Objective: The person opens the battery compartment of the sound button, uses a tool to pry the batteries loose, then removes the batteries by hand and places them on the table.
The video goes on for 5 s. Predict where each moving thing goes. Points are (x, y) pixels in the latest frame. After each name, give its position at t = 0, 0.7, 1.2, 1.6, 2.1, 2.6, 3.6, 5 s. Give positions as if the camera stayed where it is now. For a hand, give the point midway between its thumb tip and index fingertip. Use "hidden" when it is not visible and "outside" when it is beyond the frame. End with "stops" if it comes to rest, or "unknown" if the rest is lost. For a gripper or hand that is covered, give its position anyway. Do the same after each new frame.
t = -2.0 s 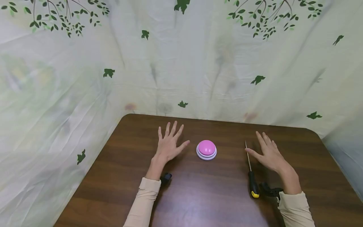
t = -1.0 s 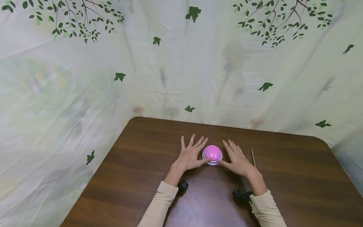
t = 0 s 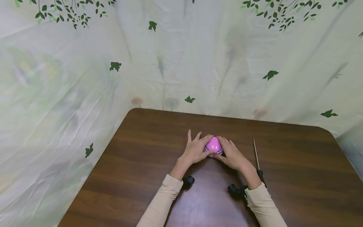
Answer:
pink and white sound button: (214, 146) (214, 142) (215, 139) (218, 138) (219, 141) stops
white battery cover: hidden hidden hidden hidden (218, 138) (218, 136) (216, 142) (219, 146)
left hand: (209, 144) (208, 138) (207, 135) (208, 134) (208, 133) (207, 131) (212, 139) (214, 141)
right hand: (211, 146) (210, 141) (211, 139) (219, 134) (222, 134) (222, 133) (215, 143) (219, 141)

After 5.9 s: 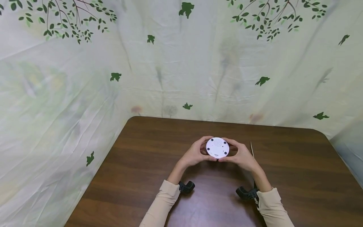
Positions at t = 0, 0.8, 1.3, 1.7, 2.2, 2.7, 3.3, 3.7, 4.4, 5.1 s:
white battery cover: (217, 152) (215, 154) hidden hidden hidden (216, 152) (213, 154) (219, 152) (240, 139) (242, 141)
right hand: (215, 149) (214, 151) (210, 154) (210, 157) (211, 155) (209, 156) (208, 157) (211, 153) (235, 141) (236, 142)

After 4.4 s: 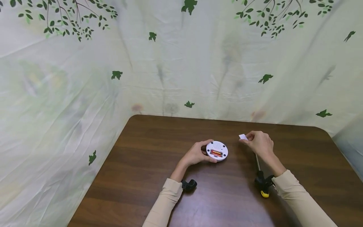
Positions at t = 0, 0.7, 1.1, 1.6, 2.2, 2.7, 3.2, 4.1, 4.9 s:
black and yellow screwdriver: (260, 173) (260, 173) (260, 173) (260, 173) (264, 175) (280, 166) (277, 158) (267, 146) (272, 156)
right hand: (238, 140) (239, 140) (238, 141) (243, 140) (255, 174) (276, 170) (277, 160) (266, 149) (272, 156)

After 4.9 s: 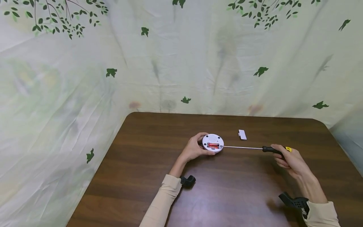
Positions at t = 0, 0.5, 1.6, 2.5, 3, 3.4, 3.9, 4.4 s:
black and yellow screwdriver: (265, 149) (263, 146) (260, 151) (282, 155) (275, 158) (271, 160) stops
right hand: (268, 149) (263, 146) (264, 152) (282, 159) (272, 164) (269, 167) (258, 157) (212, 144)

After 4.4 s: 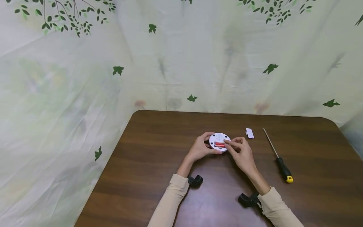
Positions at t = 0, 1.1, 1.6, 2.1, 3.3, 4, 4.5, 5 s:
red battery: (220, 143) (222, 142) (244, 133) (293, 133) (290, 136) stops
right hand: (220, 143) (222, 143) (244, 136) (289, 135) (287, 139) (220, 147) (220, 146) (223, 142)

